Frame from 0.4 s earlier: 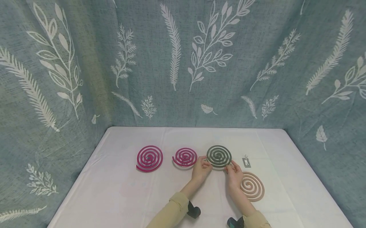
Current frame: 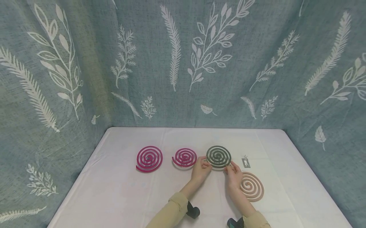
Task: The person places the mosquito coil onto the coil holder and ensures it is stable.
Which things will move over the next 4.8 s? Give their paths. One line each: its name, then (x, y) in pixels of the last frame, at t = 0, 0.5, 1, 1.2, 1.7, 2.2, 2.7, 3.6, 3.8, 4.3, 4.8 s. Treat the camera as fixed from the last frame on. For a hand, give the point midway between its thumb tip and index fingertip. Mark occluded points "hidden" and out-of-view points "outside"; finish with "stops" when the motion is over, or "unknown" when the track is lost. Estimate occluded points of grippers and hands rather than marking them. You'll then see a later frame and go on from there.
left hand: (201, 160) (201, 161) (201, 162) (200, 162) (201, 162) (202, 162) (208, 164) (217, 166) (219, 171) (224, 178) (227, 182)
right hand: (221, 162) (221, 163) (221, 164) (221, 164) (219, 163) (218, 165) (217, 164) (231, 163) (233, 163) (242, 161) (246, 165)

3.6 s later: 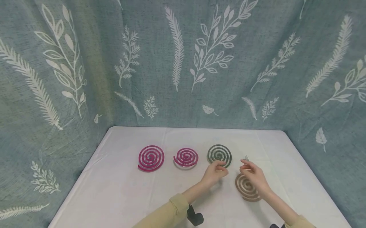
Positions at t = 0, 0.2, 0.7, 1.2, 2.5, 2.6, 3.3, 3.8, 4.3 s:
tan mosquito coil: (250, 187) (250, 187) (250, 187) (250, 187) (250, 187) (250, 187) (250, 184) (245, 177) (240, 168)
left hand: (218, 166) (221, 170) (225, 178) (228, 182) (231, 186) (231, 186) (231, 182) (227, 176) (221, 169)
right hand: (232, 163) (235, 163) (243, 161) (247, 165) (252, 177) (251, 178) (250, 177) (248, 173) (245, 168)

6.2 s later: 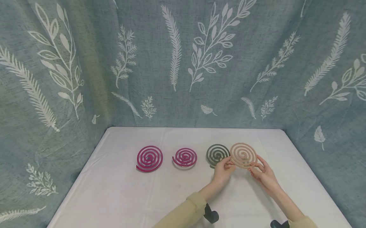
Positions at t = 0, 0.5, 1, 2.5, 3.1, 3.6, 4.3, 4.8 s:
left hand: (225, 160) (227, 160) (229, 163) (230, 165) stops

